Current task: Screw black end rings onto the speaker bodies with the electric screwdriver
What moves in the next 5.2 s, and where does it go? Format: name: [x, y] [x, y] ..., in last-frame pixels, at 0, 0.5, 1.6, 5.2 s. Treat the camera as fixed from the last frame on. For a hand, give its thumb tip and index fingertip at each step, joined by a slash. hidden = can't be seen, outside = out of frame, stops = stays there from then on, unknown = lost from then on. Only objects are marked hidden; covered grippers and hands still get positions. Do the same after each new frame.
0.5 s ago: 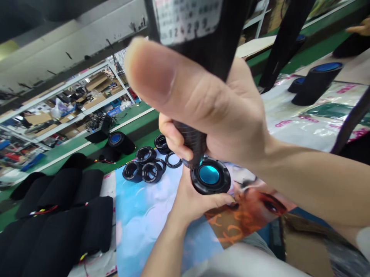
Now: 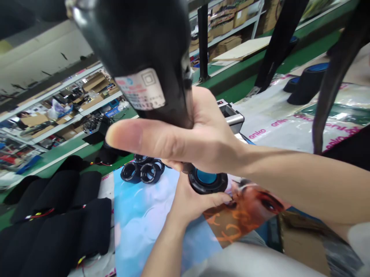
black speaker with blue diaphragm: [131, 137] [131, 137] [131, 137] [155, 216]
black end ring: [173, 159] [173, 159] [173, 159] [165, 166]
left hand: [239, 195]/[214, 169] [235, 196]/[195, 158] [231, 200]/[196, 157] [177, 246]/[152, 188]

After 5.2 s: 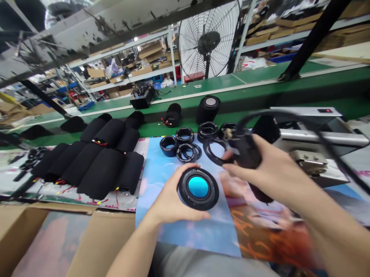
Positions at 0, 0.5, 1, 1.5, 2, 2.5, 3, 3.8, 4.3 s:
black electric screwdriver: [249, 160] [254, 170] [261, 182] [255, 178] [248, 173] [249, 183] hidden outside hidden
black speaker with blue diaphragm: [198, 189] [220, 184] [223, 185] [221, 187] [226, 184] [241, 187] [337, 181] [342, 176] [349, 177]
black end ring: [216, 151] [222, 184] [223, 185] [224, 186] [222, 184] [219, 186] [258, 183] [275, 183] [274, 182]
left hand: [213, 223]/[196, 165] [247, 220]/[211, 163] [253, 224]/[212, 163] [261, 235]/[216, 167] [255, 218]/[215, 165] [257, 220]/[221, 165] [309, 211]/[262, 163] [339, 213]/[285, 162] [325, 209]/[281, 162]

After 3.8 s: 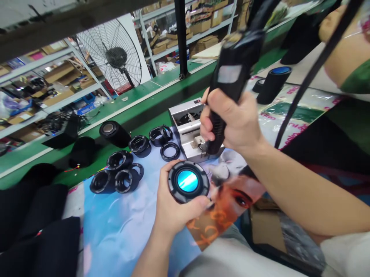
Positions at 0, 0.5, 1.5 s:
left hand: [214, 197]/[182, 163] [210, 196]/[182, 164] [215, 209]/[179, 160]

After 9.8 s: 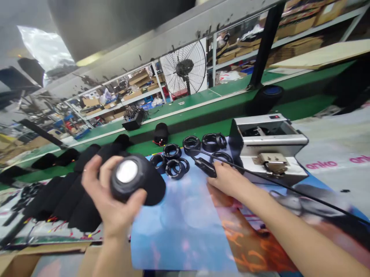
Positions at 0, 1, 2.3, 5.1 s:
black electric screwdriver: [206, 167] [220, 176] [217, 194] hidden
black speaker with silver diaphragm: hidden [194, 204] [198, 202] [194, 196]
black end ring: [222, 158] [216, 181] [199, 204] hidden
right hand: [207, 176]/[211, 172] [219, 190]/[216, 168] [214, 210]/[206, 176] unknown

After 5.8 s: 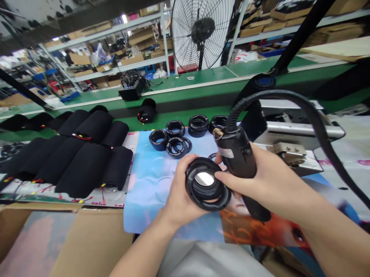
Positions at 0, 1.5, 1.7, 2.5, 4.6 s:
black electric screwdriver: [243, 169] [243, 168] [243, 179] hidden hidden
black speaker with silver diaphragm: [205, 182] [206, 179] [206, 180] [225, 177] [250, 175]
black end ring: [209, 185] [208, 179] [207, 180] [226, 177] [251, 175]
left hand: [228, 205]/[197, 157] [230, 208]/[190, 156] [227, 208]/[192, 156] [249, 199]/[218, 155] [282, 203]/[242, 154]
right hand: [218, 169]/[221, 160] [217, 188]/[220, 170] [216, 190]/[209, 167] unknown

